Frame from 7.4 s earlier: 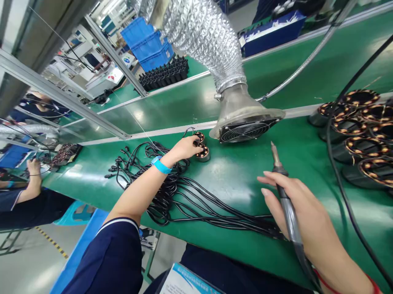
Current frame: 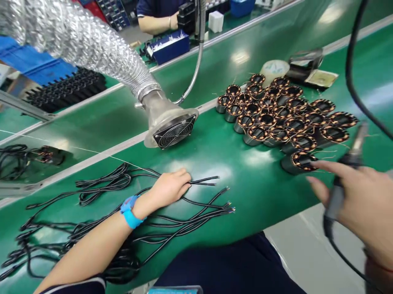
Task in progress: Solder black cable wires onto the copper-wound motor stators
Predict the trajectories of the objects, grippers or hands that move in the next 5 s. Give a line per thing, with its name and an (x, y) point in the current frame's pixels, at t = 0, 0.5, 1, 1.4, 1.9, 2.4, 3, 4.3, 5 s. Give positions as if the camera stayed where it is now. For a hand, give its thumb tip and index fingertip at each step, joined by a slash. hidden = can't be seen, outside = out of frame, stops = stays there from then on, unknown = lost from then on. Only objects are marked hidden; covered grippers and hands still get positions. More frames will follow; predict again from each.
soldering iron: hidden (261, 169) (210, 177) (208, 176) (215, 169) (219, 164) (230, 163) (217, 171) (226, 171)
copper-wound motor stator: (299, 163) (299, 163) (201, 175) (198, 177) (205, 171) (207, 167) (207, 166) (202, 167) (203, 167)
thin solder wire: (104, 155) (70, 156) (84, 170) (83, 163) (71, 156) (73, 162) (91, 148) (46, 167) (54, 164)
left hand: (187, 182)/(186, 184) (185, 183)/(190, 188) (183, 167)/(185, 168) (190, 168)/(190, 174) (193, 174)/(193, 181) (198, 180)/(197, 185) (196, 188)/(195, 188) (198, 176)/(194, 164) (193, 172)/(190, 175)

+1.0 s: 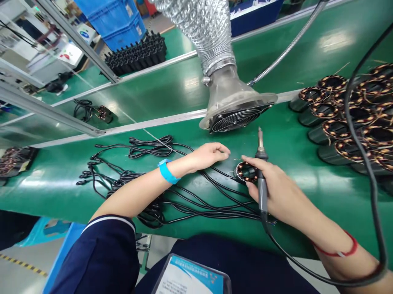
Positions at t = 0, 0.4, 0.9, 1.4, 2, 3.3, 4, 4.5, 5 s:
soldering iron: (262, 178) (258, 176) (269, 172) (276, 169) (300, 173) (285, 176) (300, 179) (298, 198) (294, 199)
copper-wound motor stator: (246, 172) (244, 173) (253, 170) (258, 166) stops
thin solder wire: (144, 130) (149, 123) (143, 114) (143, 120) (154, 113) (133, 117) (133, 117) (145, 119) (151, 122)
left hand: (228, 157)/(229, 159) (241, 161)/(237, 167) (241, 168)/(238, 174) (244, 175)/(240, 180) (236, 182)/(233, 182) (259, 172)/(251, 158) (244, 166)/(239, 168) (239, 158)/(238, 160) (239, 157)/(238, 159)
right hand: (249, 179)/(244, 158) (242, 180)/(242, 161) (247, 176)/(250, 157) (253, 171)/(258, 152) (272, 173)/(281, 148) (251, 175)/(270, 156) (269, 172)/(281, 148) (277, 190)/(279, 180) (270, 188)/(273, 180)

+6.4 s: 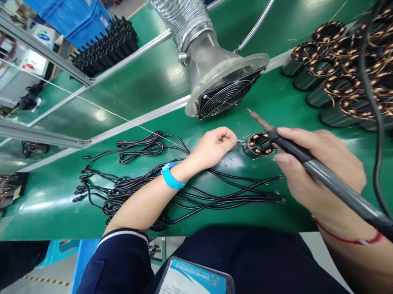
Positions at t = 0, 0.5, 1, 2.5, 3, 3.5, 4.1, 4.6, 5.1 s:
soldering iron: (298, 153) (274, 154) (308, 151) (306, 164) (312, 150) (285, 139) (279, 143) (295, 148) (320, 194)
thin solder wire: (111, 113) (114, 121) (116, 119) (132, 123) (128, 121) (116, 115) (125, 107) (123, 116) (123, 127)
left hand: (235, 141)/(234, 144) (236, 142)/(234, 145) (235, 142)/(234, 144) (233, 139)/(234, 141) (235, 139)/(235, 141) (237, 139)/(236, 142) (243, 146)/(243, 151) (235, 148)/(237, 155) (239, 154)/(240, 158)
right hand: (269, 152)/(275, 129) (246, 156)/(244, 139) (271, 145)/(276, 118) (280, 165)/(293, 144) (280, 152)/(298, 116) (253, 146)/(263, 118) (247, 149)/(260, 121) (268, 147)/(278, 117) (293, 189)/(299, 184)

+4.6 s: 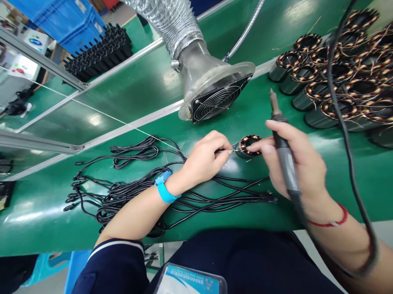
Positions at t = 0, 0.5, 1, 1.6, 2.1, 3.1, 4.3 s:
soldering iron: (282, 149) (307, 193) (304, 192) (287, 165) (265, 159) (274, 160) (305, 199)
black power cable: (135, 152) (141, 151) (144, 150) (142, 150) (140, 151) (136, 152) (142, 150)
thin solder wire: (117, 120) (117, 131) (123, 133) (121, 132) (112, 129) (123, 113) (124, 131)
left hand: (228, 150)/(230, 156) (232, 155)/(233, 160) (232, 155)/(232, 158) (232, 155)/(233, 157) (239, 153)/(237, 156) (233, 153)/(235, 157) (228, 158)/(232, 161)
right hand: (258, 149)/(265, 120) (283, 188)/(288, 183) (279, 185)/(282, 181) (261, 160)/(258, 136) (247, 156)/(247, 138) (251, 158)/(251, 137) (281, 191)/(281, 193)

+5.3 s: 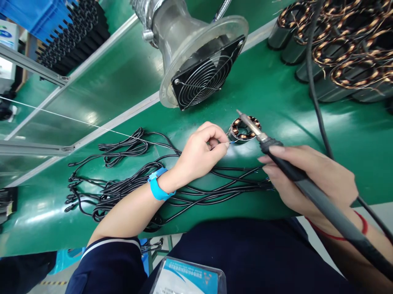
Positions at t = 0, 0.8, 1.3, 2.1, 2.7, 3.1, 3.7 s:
soldering iron: (292, 170) (254, 137) (260, 139) (290, 121) (291, 132) outside (291, 129)
copper-wound motor stator: (244, 130) (239, 131) (241, 140) (184, 120) stops
black power cable: (123, 147) (118, 148) (119, 147) (115, 152) (127, 151) (118, 149) (118, 149)
thin solder wire: (98, 127) (66, 128) (69, 127) (52, 130) (6, 119) (34, 132) (56, 121)
left hand: (225, 144)/(225, 147) (220, 142)/(214, 144) (231, 139)/(225, 142) (164, 106)/(171, 117) (151, 138)/(151, 149) (236, 157)/(222, 173) (217, 139)/(215, 149)
right hand: (259, 165)/(265, 147) (236, 140)/(229, 117) (235, 144)/(232, 119) (261, 123)/(261, 98) (263, 124)/(254, 108) outside/(386, 107) (267, 129)/(259, 118)

